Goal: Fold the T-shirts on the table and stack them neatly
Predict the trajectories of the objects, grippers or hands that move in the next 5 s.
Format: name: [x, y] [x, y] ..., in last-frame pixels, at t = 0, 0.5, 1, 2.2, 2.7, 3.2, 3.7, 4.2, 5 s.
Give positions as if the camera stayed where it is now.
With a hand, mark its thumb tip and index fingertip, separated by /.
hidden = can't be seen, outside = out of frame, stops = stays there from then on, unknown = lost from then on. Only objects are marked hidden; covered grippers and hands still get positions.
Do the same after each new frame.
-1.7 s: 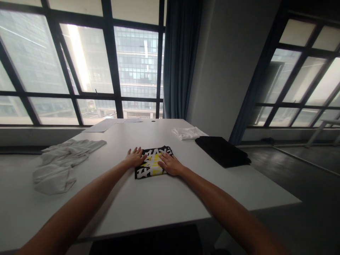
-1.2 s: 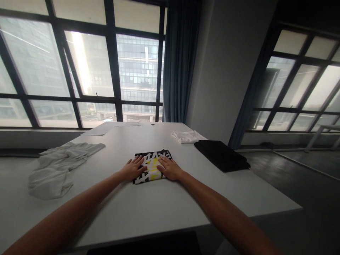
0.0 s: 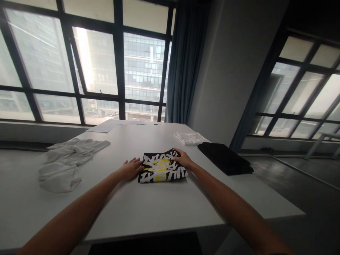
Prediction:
black T-shirt with white and yellow print: [161, 167] [163, 163] [163, 150] [195, 137] stops
plain white T-shirt: [69, 159] [69, 159] [69, 159] [69, 159] [89, 154] [144, 154] [157, 153] [143, 152] [157, 161]
left hand: [143, 167]/[143, 161] [142, 165]/[142, 161] [143, 165]/[143, 162] [132, 154]/[130, 155] [121, 154]/[120, 152] [134, 160]/[133, 154] [125, 158]/[123, 155] [102, 147]/[100, 146] [131, 162]/[130, 158]
right hand: [172, 158]/[172, 148] [172, 150]/[167, 149] [171, 140]/[168, 134] [180, 150]/[181, 149] [171, 161]/[171, 159] [175, 161]/[174, 157] [191, 158]/[188, 153] [182, 159]/[182, 157] [184, 156]/[184, 157]

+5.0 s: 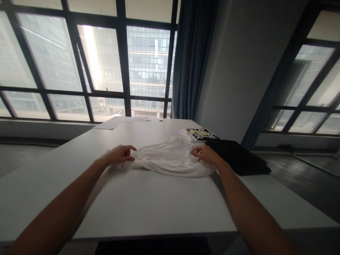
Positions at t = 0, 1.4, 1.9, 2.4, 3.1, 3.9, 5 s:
plain white T-shirt: [161, 159] [154, 170] [152, 171] [152, 153] [154, 146] [157, 149] [155, 157]
left hand: [134, 159]/[134, 156] [122, 162]/[120, 159] [124, 161]/[120, 158] unknown
right hand: [190, 154]/[190, 155] [186, 165]/[184, 156] [175, 158]/[176, 151] [170, 142]/[173, 138] [186, 160]/[184, 156] [204, 151]/[203, 154] [212, 166]/[206, 165]

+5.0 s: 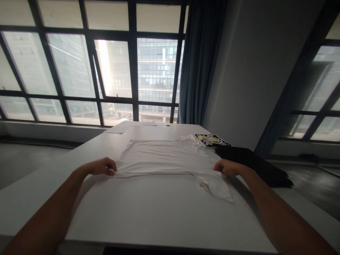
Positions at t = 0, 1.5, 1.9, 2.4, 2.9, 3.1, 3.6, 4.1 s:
plain white T-shirt: [164, 163] [168, 160] [167, 161] [166, 160] [164, 160] [160, 161] [160, 170] [157, 175]
left hand: [113, 174]/[113, 174] [121, 160]/[118, 159] [121, 162]/[120, 158] [121, 156]/[120, 153] [129, 168]/[131, 161] [126, 171]/[127, 161] [121, 173]/[120, 167] [124, 154]/[123, 155]
right hand: [223, 175]/[216, 173] [213, 161]/[215, 162] [211, 171]/[210, 167] [210, 151]/[210, 147] [202, 169]/[203, 161] [202, 169]/[202, 162] [208, 178]/[205, 170] [187, 150]/[187, 149]

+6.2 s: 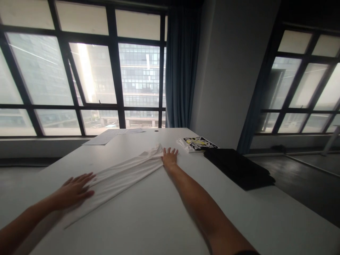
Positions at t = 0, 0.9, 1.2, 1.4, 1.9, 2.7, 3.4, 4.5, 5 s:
plain white T-shirt: [121, 178] [148, 179] [153, 180] [159, 179] [163, 183] [166, 189] [161, 190] [156, 175] [157, 180]
left hand: [91, 189]/[94, 177] [137, 193]/[138, 192] [138, 189]/[141, 182] [148, 194]/[150, 185] [152, 214]/[150, 210] [150, 216]/[152, 201] [152, 166]/[152, 163] [151, 190]/[151, 180] [148, 205]/[152, 189]
right hand: [157, 159]/[159, 152] [157, 155]/[159, 156] [160, 168]/[162, 163] [168, 170]/[169, 167] [176, 189]/[175, 185] [174, 184]/[173, 179] [157, 167]/[158, 160] [169, 179]/[166, 175] [181, 185]/[171, 185]

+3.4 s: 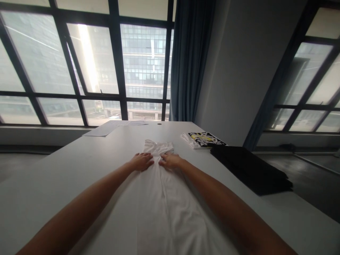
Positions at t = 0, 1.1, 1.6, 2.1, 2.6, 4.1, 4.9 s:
plain white T-shirt: [162, 188] [158, 174] [158, 179] [158, 180] [155, 177] [154, 174] [149, 179]
left hand: [154, 162]/[154, 159] [151, 190]/[151, 177] [148, 206]/[153, 188] [141, 220]/[144, 207] [136, 167]/[140, 168] [130, 156]/[133, 154] [137, 167]/[138, 163]
right hand: [159, 163]/[160, 156] [172, 177]/[168, 173] [185, 185]/[174, 184] [182, 192]/[177, 192] [172, 170]/[170, 168] [174, 158]/[170, 157] [160, 183]/[162, 171]

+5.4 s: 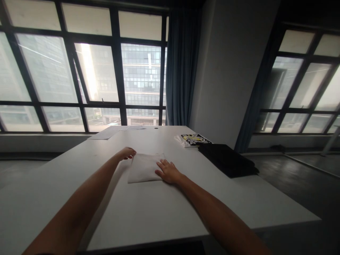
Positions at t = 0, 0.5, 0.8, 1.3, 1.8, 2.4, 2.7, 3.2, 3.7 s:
plain white T-shirt: [147, 168] [148, 169] [148, 169] [148, 169] [153, 168] [149, 171] [158, 164] [175, 126] [195, 136]
left hand: [136, 153]/[136, 154] [149, 165]/[148, 160] [144, 164]/[141, 159] [147, 165]/[144, 159] [152, 165]/[149, 158] [143, 171]/[146, 160] [133, 160]/[133, 156] stops

